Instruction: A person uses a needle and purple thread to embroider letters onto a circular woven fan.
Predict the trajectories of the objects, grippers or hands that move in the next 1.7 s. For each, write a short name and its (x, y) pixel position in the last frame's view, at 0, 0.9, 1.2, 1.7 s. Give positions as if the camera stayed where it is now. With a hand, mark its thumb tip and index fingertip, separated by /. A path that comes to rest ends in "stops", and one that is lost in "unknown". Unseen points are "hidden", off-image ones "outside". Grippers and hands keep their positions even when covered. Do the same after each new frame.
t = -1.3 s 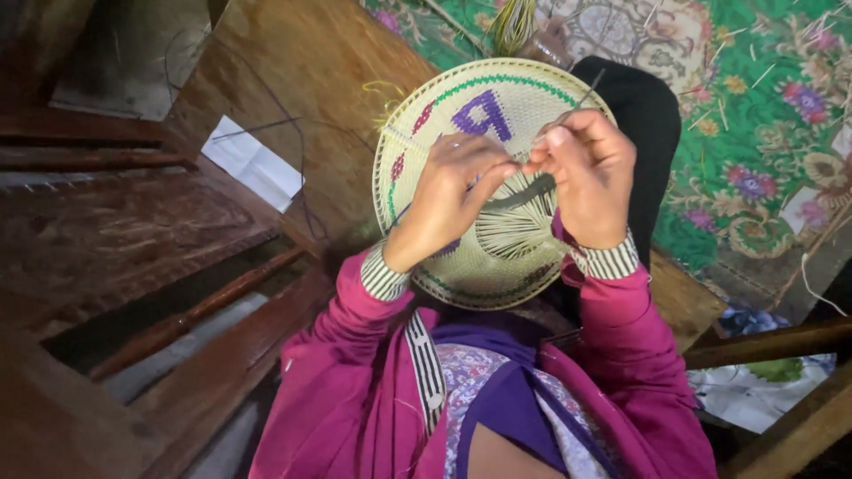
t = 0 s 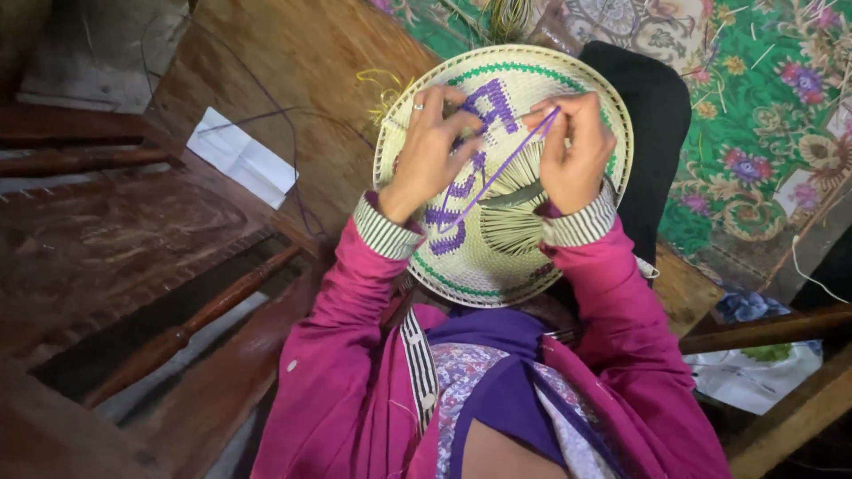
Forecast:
purple thread: (507, 164) (471, 171) (479, 132) (512, 142)
metal needle: (535, 113) (483, 150) hidden hidden
left hand: (480, 142)/(475, 132) (477, 136)/(472, 132) (475, 137)/(469, 134) (448, 149)/(481, 143)
right hand: (557, 110)/(554, 110) (480, 181)/(480, 182) (551, 94)/(546, 93) (538, 79)/(549, 85)

